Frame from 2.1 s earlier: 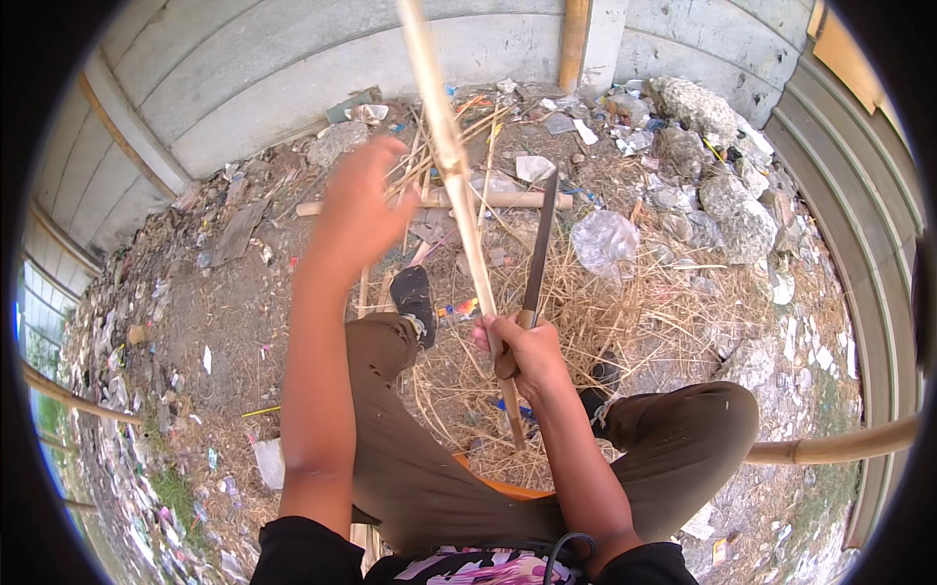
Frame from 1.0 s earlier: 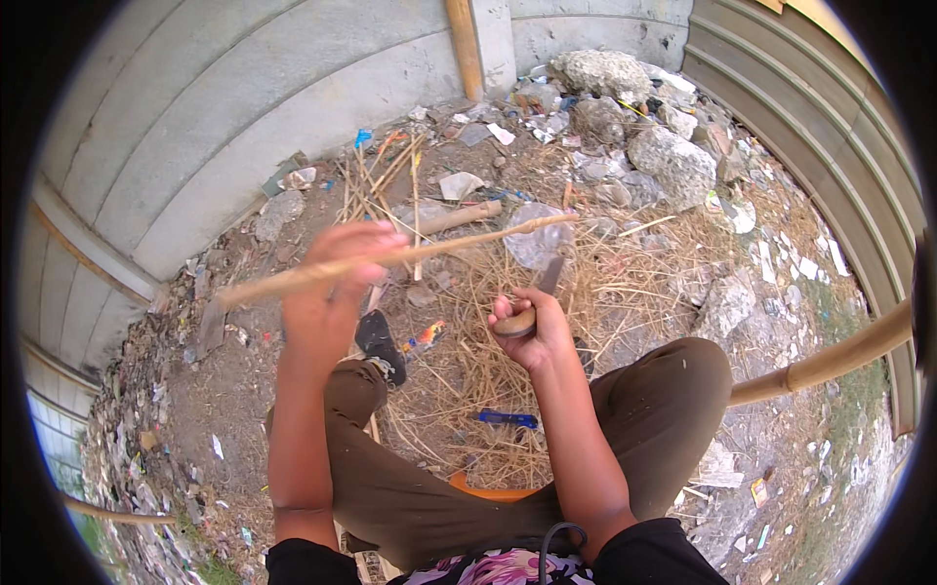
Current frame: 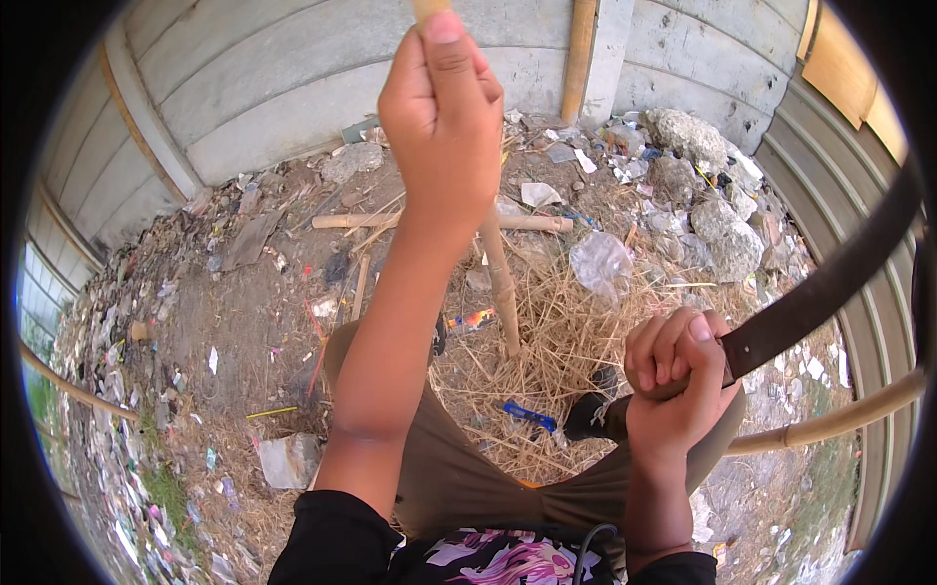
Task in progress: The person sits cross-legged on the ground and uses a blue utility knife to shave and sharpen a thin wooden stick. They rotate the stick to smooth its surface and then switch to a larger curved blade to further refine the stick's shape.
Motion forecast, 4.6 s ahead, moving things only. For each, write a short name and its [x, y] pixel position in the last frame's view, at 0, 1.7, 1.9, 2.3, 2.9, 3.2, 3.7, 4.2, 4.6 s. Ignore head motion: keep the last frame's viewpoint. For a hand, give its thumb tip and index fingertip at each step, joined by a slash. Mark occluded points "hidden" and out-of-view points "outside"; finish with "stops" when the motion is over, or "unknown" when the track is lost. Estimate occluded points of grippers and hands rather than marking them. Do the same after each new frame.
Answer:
long flat bamboo strip: [490, 241] [468, 242] [481, 254] [471, 254] [465, 248] [474, 261] [475, 61] [574, 92] [442, 282]
large dark blade with wooden handle: [813, 300] [680, 251] [779, 347] [637, 232] [635, 221] [610, 341] [535, 317] [561, 347] [764, 186]
left hand: [459, 18]/[486, 73] [415, 74]/[453, 121] [450, 74]/[484, 121] [436, 83]/[471, 128] [412, 85]/[452, 125] [445, 90]/[478, 132] [467, 86]/[501, 131] [557, 113]/[575, 165] [444, 92]/[483, 140]
right hand: [694, 322]/[686, 368] [619, 321]/[624, 354] [665, 315]/[646, 347] [588, 328]/[590, 352] [587, 322]/[592, 349] [551, 358]/[551, 374] [529, 372]/[563, 381] [565, 405]/[582, 402] [649, 315]/[665, 343]

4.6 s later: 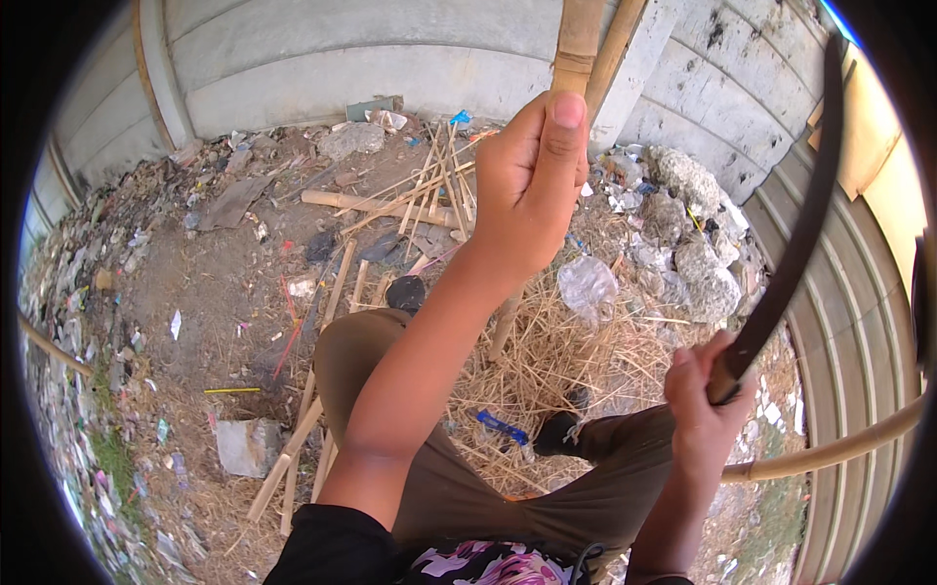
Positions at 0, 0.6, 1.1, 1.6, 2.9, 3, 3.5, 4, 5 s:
long flat bamboo strip: [514, 297] [531, 246] [541, 247] [554, 232] [566, 257] [554, 257] [576, 286] [546, 277] [540, 264]
large dark blade with wooden handle: [794, 263] [555, 338] [520, 327] [713, 394] [561, 319] [634, 272] [604, 279] [580, 317] [574, 314]
left hand: [574, 105]/[582, 162] [515, 77]/[535, 133] [518, 83]/[535, 142] [527, 80]/[543, 142] [553, 103]/[554, 155] [537, 98]/[543, 153] [589, 123]/[586, 171] [544, 105]/[550, 151] [556, 94]/[562, 140]
right hand: [676, 354]/[687, 381] [524, 400]/[543, 410] [525, 378]/[535, 397] [588, 355]/[580, 374] [533, 378]/[536, 397] [576, 349]/[578, 372] [568, 354]/[566, 373] [550, 359]/[556, 380] [559, 377]/[570, 392]

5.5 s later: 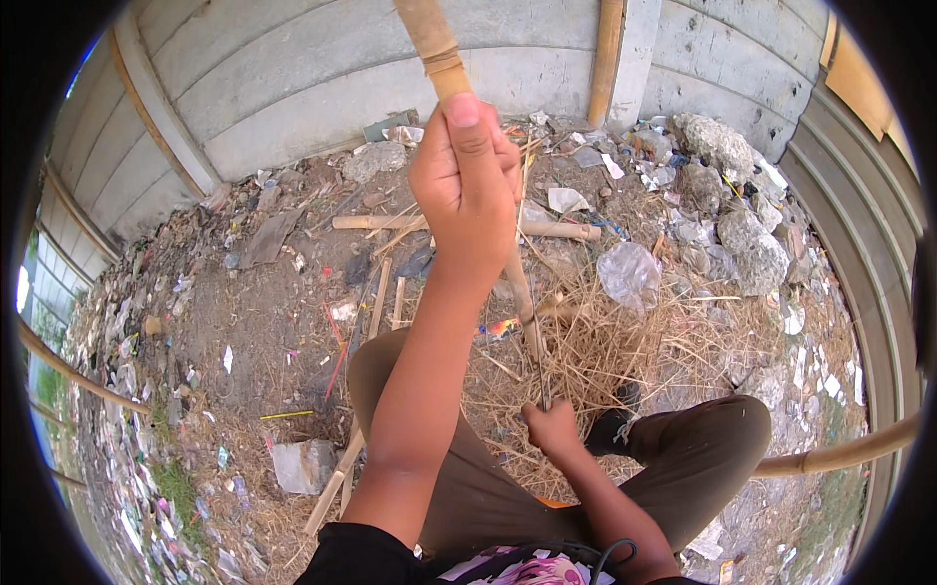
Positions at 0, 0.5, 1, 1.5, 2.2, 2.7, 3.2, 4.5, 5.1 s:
long flat bamboo strip: [514, 266] [495, 244] [479, 225] [455, 234] [431, 226] [430, 225] [449, 221] [456, 218] [437, 224]
large dark blade with wooden handle: [540, 366] [720, 216] [537, 369] [674, 222] [564, 338] [528, 337] [525, 328] [562, 253] [545, 304]
right hand: [526, 410]/[534, 423] [630, 317]/[637, 349] [524, 406]/[534, 412] [572, 301]/[578, 331] [547, 341]/[549, 363] [532, 352]/[536, 368] [523, 377]/[528, 389] [545, 344]/[546, 356] [540, 357]/[547, 370]

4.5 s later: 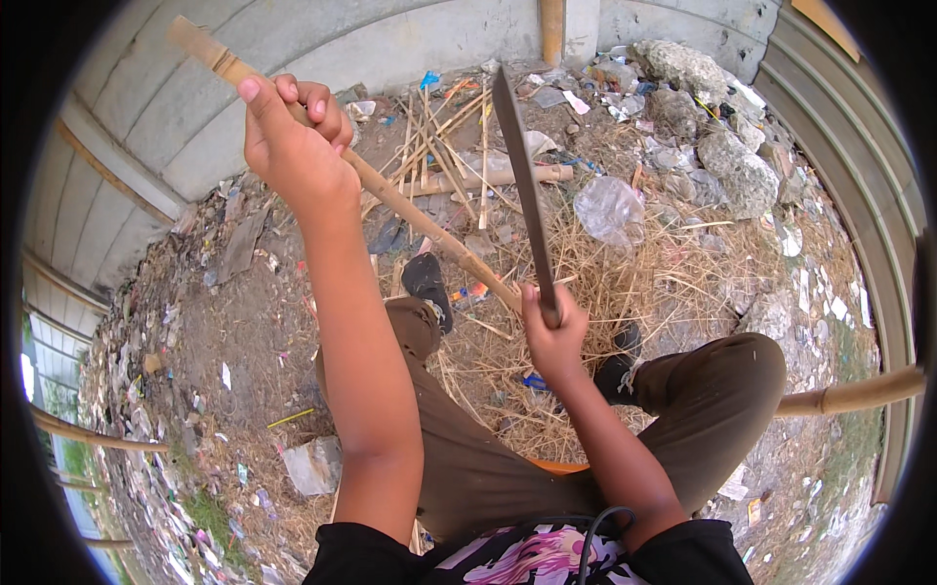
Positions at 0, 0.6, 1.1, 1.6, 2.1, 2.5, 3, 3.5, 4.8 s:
long flat bamboo strip: [376, 184] [362, 195] [367, 207] [363, 208] [361, 196] [374, 195] [390, 199] [393, 187] [388, 176]
large dark blade with wooden handle: [527, 197] [519, 255] [543, 337] [543, 340] [550, 260] [541, 342] [567, 316] [572, 234] [536, 314]
left hand: [241, 81]/[294, 95] [225, 102]/[276, 110] [226, 104]/[274, 112] [223, 113]/[272, 123] [226, 99]/[282, 111] [242, 83]/[292, 97] [258, 75]/[304, 92] [270, 56]/[313, 72] [267, 55]/[308, 70]
right hand: [525, 299]/[529, 313] [523, 314]/[532, 328] [546, 371]/[548, 378] [544, 363]/[553, 375] [545, 318]/[552, 331] [543, 384]/[548, 391] [541, 348]/[547, 361] [556, 311]/[563, 327] [532, 342]/[547, 345]

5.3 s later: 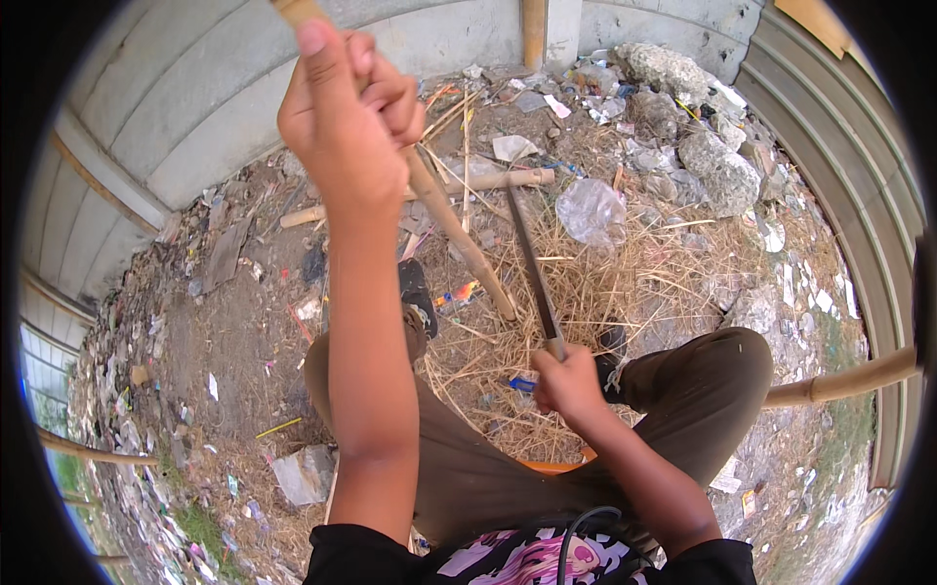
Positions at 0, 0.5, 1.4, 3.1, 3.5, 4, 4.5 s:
long flat bamboo strip: [425, 187] [412, 188] [434, 196] [395, 185] [428, 191] [423, 193] [397, 185]
large dark blade with wooden handle: [534, 278] [514, 288] [507, 315] [519, 261] [498, 287] [517, 334] [524, 294]
left hand: [297, 28]/[367, 68] [264, 50]/[340, 96] [307, 30]/[375, 86] [280, 44]/[336, 83] [322, 20]/[374, 66] [320, 25]/[365, 63] [279, 42]/[330, 69]
right hand: [541, 345]/[551, 360] [530, 364]/[540, 380] [543, 364]/[556, 378] [519, 350]/[529, 370] [515, 339]/[522, 350] [512, 369]/[520, 380] [512, 347]/[518, 353]

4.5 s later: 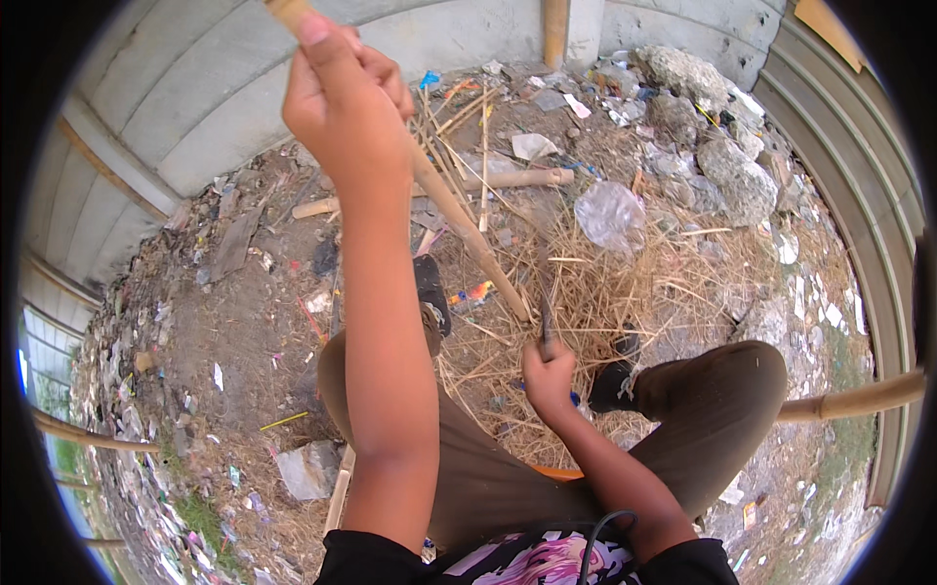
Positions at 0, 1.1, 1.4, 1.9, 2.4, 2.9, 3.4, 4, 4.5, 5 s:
long flat bamboo strip: [432, 181] [402, 190] [400, 182] [416, 177] [409, 169] [499, 187] [517, 232] [525, 286] [501, 241] [495, 232]
large dark blade with wooden handle: [545, 297] [527, 333] [481, 294] [476, 281] [524, 304] [519, 244] [536, 278] [556, 298] [560, 333] [528, 296]
left hand: [310, 17]/[363, 52] [248, 57]/[291, 81] [257, 48]/[303, 74] [268, 35]/[319, 66] [281, 34]/[327, 64] [350, 3]/[422, 63] outside/[485, 68] [437, 7]/[502, 77] [396, 11]/[459, 83] [401, 8]/[453, 70]
right hand: [530, 350]/[535, 356] [516, 369]/[518, 379] [497, 345]/[504, 360] [493, 352]/[505, 368] [524, 351]/[524, 359] [529, 338]/[547, 361] [554, 364]/[571, 383] [568, 360]/[582, 378] [569, 381]/[579, 396] [526, 370]/[536, 387]

